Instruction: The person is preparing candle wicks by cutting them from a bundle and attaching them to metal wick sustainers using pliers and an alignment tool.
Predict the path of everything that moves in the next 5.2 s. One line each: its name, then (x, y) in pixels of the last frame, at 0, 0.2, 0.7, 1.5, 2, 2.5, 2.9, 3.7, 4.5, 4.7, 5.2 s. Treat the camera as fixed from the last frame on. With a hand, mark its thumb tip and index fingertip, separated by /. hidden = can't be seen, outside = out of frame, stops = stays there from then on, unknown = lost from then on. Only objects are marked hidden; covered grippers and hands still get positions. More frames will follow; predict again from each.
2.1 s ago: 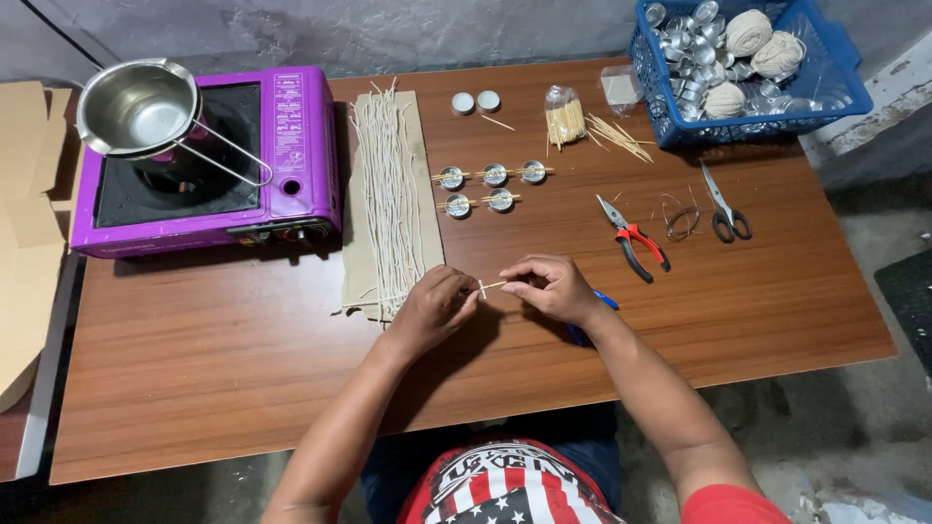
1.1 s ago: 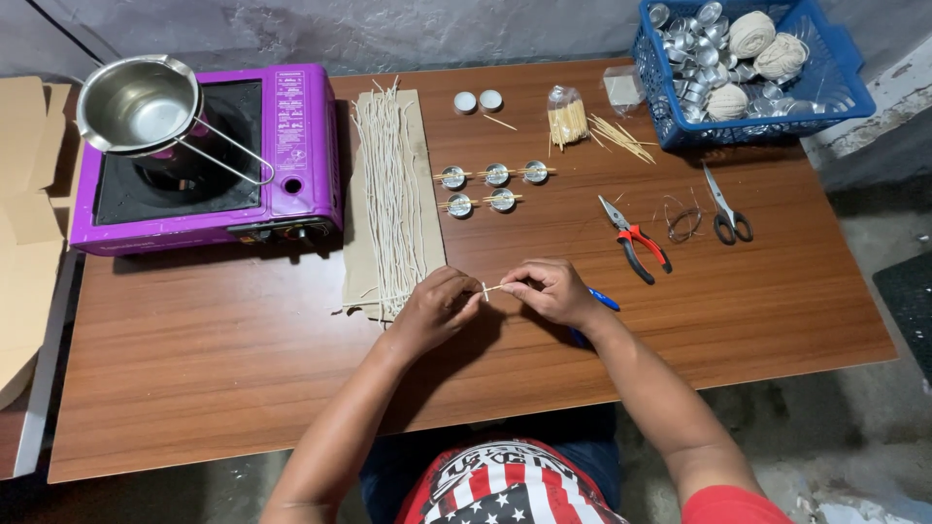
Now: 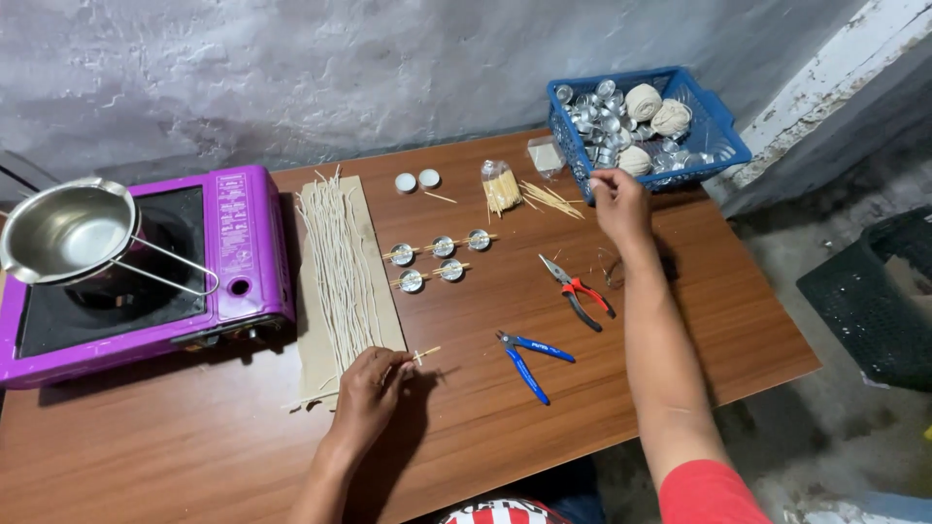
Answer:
toothpick holder with wick: (419, 355) (422, 356) (421, 358) (424, 362) (421, 365) (421, 367) (420, 367) (426, 368) (445, 350) (479, 290) (490, 261)
left hand: (409, 367)/(411, 359) (413, 368)/(415, 357) (410, 372)/(413, 359) (414, 371)/(417, 363) (412, 373)/(414, 364) (411, 376)/(414, 367) (410, 376)/(413, 367) (417, 376)/(418, 366) (428, 355)/(431, 346) (425, 374)/(427, 363) (422, 399)/(424, 389)
right hand: (596, 181)/(592, 176) (624, 145)/(618, 147) (620, 144)/(612, 149) (495, 280)/(503, 259) (487, 283)/(493, 255) (477, 248)/(480, 223) (480, 247)/(483, 221) (489, 272)/(498, 252) (462, 343)/(458, 341) (498, 286)/(495, 283) (509, 259)/(507, 253)

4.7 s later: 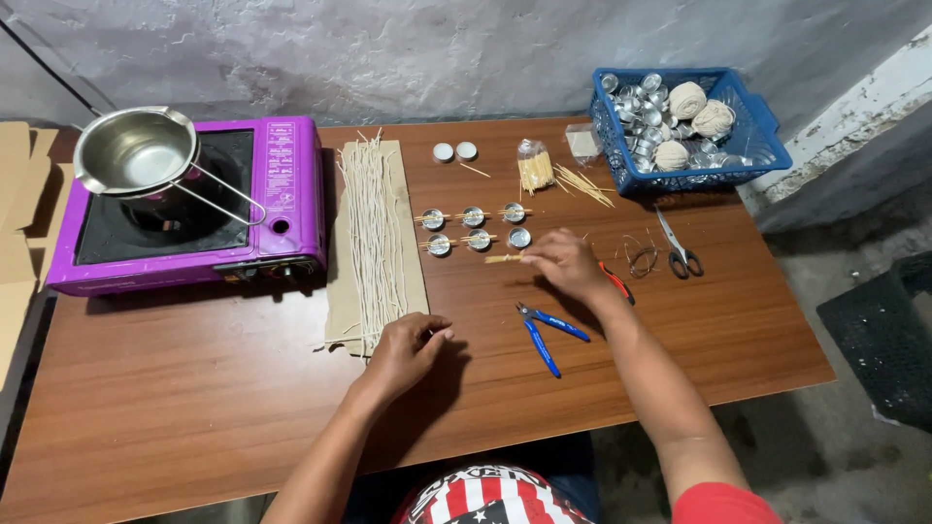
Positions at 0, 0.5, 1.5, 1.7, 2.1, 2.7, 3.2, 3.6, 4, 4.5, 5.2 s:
toothpick holder with wick: (507, 259) (518, 237) stops
black-handled scissors: (677, 247) (677, 247) (677, 247) (677, 247) (677, 247) (677, 247) (678, 246) (678, 242) (691, 245) (629, 246) (481, 364)
long white wick strand: hidden hidden hidden hidden hidden hidden hidden hidden hidden (362, 331) (379, 323)
left hand: (448, 331)/(450, 322) (442, 353)/(445, 345) (378, 349)/(377, 340) (370, 353)/(370, 343) (358, 344)/(363, 333) (367, 342)/(367, 338) (361, 331)/(363, 328) (339, 341)/(355, 333) (344, 339)/(349, 335) (394, 315)/(398, 315) (431, 327)/(431, 324)
right hand: (525, 259)/(522, 255) (537, 237)/(535, 231) (567, 266)/(562, 257) (566, 303)/(563, 300) (600, 299)/(616, 334) (621, 289)/(620, 281) (693, 267)/(692, 261) (678, 258)/(684, 246) (684, 266)/(694, 256) (616, 271)/(633, 251) (483, 384)/(479, 365)

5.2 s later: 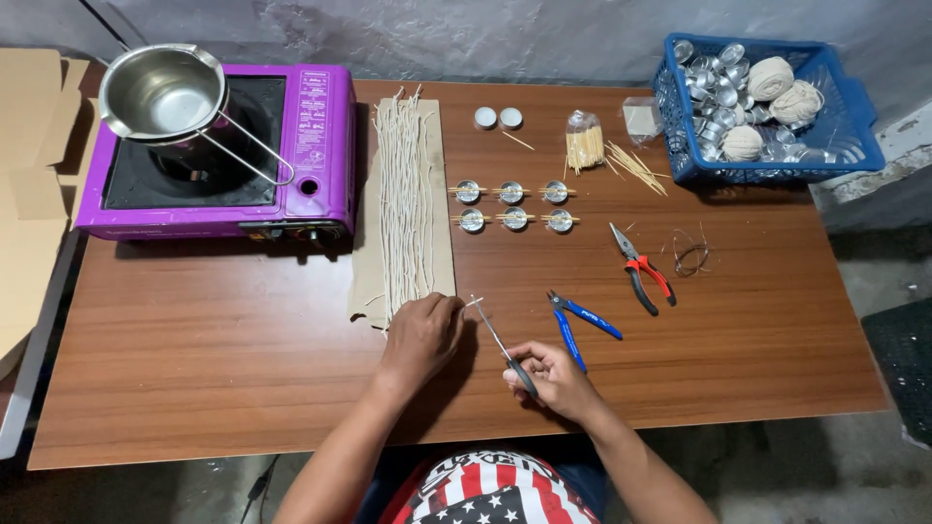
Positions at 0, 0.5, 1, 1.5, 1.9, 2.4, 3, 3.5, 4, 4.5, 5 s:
black-handled scissors: (507, 357) (488, 356) (486, 362) (491, 366) (572, 332) (752, 257) (739, 233) (748, 259) stops
long white wick strand: (405, 301) (403, 302) (401, 305) (404, 304) (404, 307) (403, 303) (409, 294) (405, 293) (402, 293) (401, 296) (382, 297)
short white wick piece: (475, 301) (475, 314) (469, 317) (473, 333) (476, 345) stops
pair of wooden toothpicks: hidden hidden hidden hidden hidden hidden hidden hidden (577, 166) (582, 178) (526, 258)
left hand: (458, 311)/(458, 308) (462, 325)/(460, 321) (460, 331)/(457, 328) (466, 334)/(462, 331) (413, 299)/(424, 295) (401, 302)/(411, 293) (402, 294)/(407, 284) (400, 300)/(395, 282) (397, 301)/(393, 282) (393, 298)/(393, 282) (453, 292)/(452, 282)
right hand: (506, 376)/(503, 354) (485, 377)/(484, 357) (482, 381)/(481, 361) (489, 390)/(489, 366) (566, 354)/(568, 316) (750, 274)/(756, 262) (734, 245)/(736, 241) (589, 181)/(592, 186) (571, 172)/(594, 183) (583, 193)/(589, 200) (536, 281)/(534, 272)

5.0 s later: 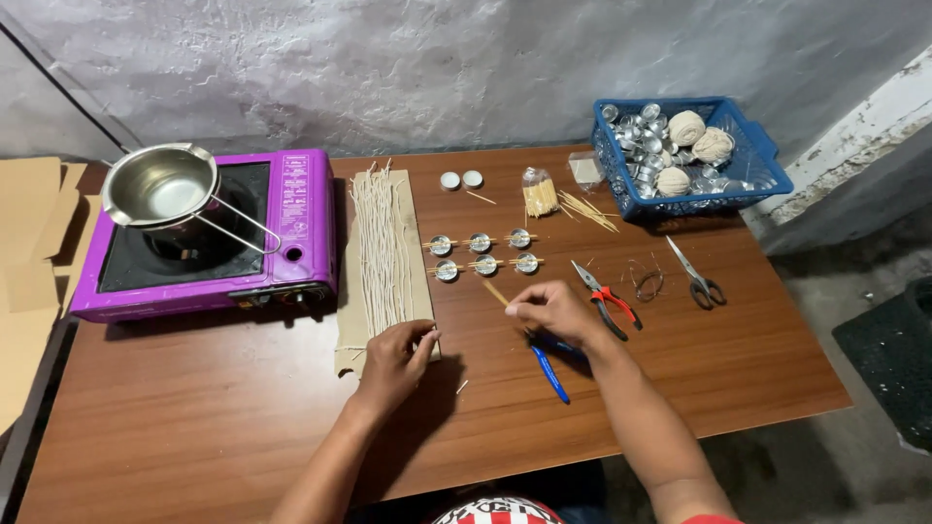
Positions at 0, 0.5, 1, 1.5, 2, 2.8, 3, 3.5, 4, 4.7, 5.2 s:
pair of wooden toothpicks: (498, 295) (478, 338) (471, 341) (469, 350) (460, 338) (482, 330) (483, 331) (487, 338) (500, 369) (490, 339) (498, 354)
left hand: (434, 333)/(432, 325) (470, 335)/(461, 322) (463, 335)/(454, 325) (457, 356)/(458, 351) (451, 346)/(448, 344) (475, 340)/(473, 340) (474, 340)/(472, 340) (479, 345)/(478, 346) (486, 375)/(488, 370) (479, 345)/(485, 347) (495, 360)/(498, 362)
right hand: (510, 315)/(507, 308) (490, 354)/(484, 347) (482, 348)/(477, 344) (478, 351)/(481, 351) (527, 343)/(526, 330) (501, 343)/(498, 338) (497, 349)/(493, 344) (492, 351)/(492, 347) (500, 355)/(503, 357) (491, 350)/(488, 345) (501, 354)/(499, 355)

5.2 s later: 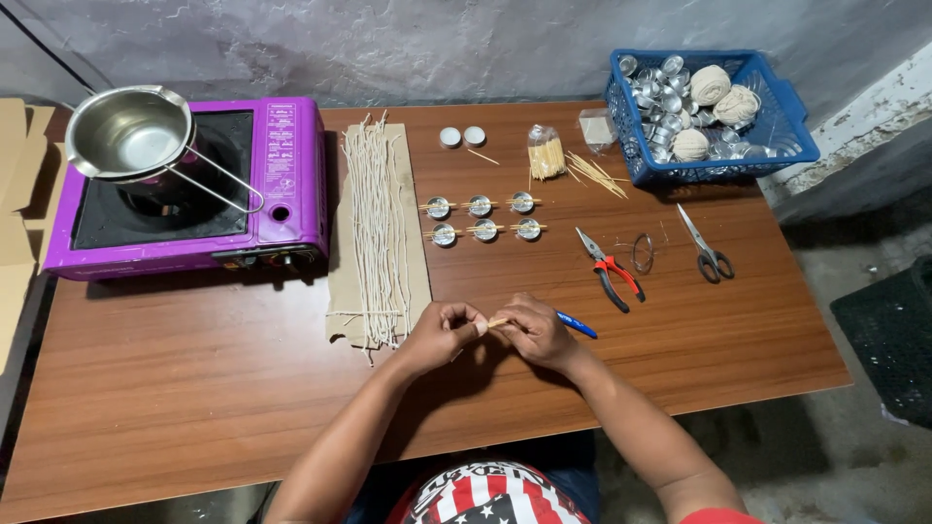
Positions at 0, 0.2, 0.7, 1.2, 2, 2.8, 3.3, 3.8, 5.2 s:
blue-handled wire cutters: (571, 325) (571, 325) (571, 325) (571, 325) (571, 325) (571, 325) (571, 325) (534, 332) (497, 342)
pair of wooden toothpicks: (494, 323) (493, 338) (484, 315) (496, 317) (484, 317) (495, 342) (496, 311) (495, 301) (475, 288)
left hand: (491, 330)/(494, 331) (480, 339)/(478, 341) (475, 320)/(477, 320) (494, 322)/(497, 323) (478, 317)/(481, 326) (483, 342)/(483, 343) (485, 319)/(491, 323) (490, 316)/(492, 314) (474, 302)/(474, 300)
right hand: (497, 323)/(495, 324) (495, 328)/(492, 325) (491, 322)/(488, 316) (500, 322)/(499, 323) (492, 326)/(492, 321) (497, 336)/(494, 332) (499, 324)/(497, 318) (527, 308)/(528, 297) (509, 339)/(487, 338)

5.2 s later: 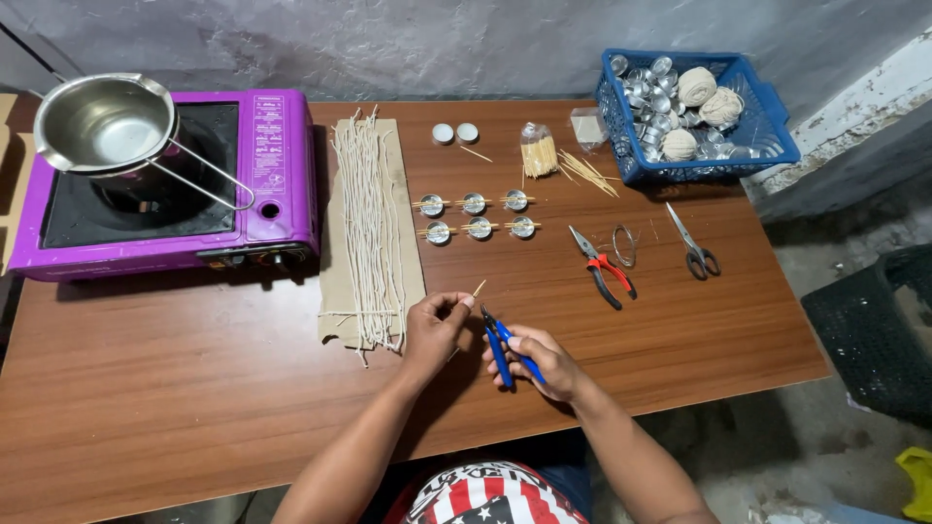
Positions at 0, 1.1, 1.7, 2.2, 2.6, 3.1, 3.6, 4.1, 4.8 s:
blue-handled wire cutters: (505, 346) (500, 342) (501, 340) (549, 300) (563, 294) stops
pair of wooden toothpicks: (476, 291) (475, 293) (474, 292) (477, 293) (485, 300) (486, 303) (492, 314) (490, 312) (482, 327)
left hand: (476, 305)/(476, 303) (474, 305)/(472, 302) (474, 305)/(474, 301) (471, 302)/(469, 298) (475, 308)/(476, 305) (476, 310)/(478, 308) (487, 325)/(489, 321) (479, 320)/(479, 318) (473, 330)/(475, 326)
right hand: (511, 341)/(488, 341) (506, 333)/(485, 337) (502, 335)/(489, 340) (541, 315)/(560, 281) (500, 308)/(496, 295) (484, 309)/(481, 300) (484, 321)/(484, 315) (496, 315)/(493, 309) (489, 324)/(488, 327)

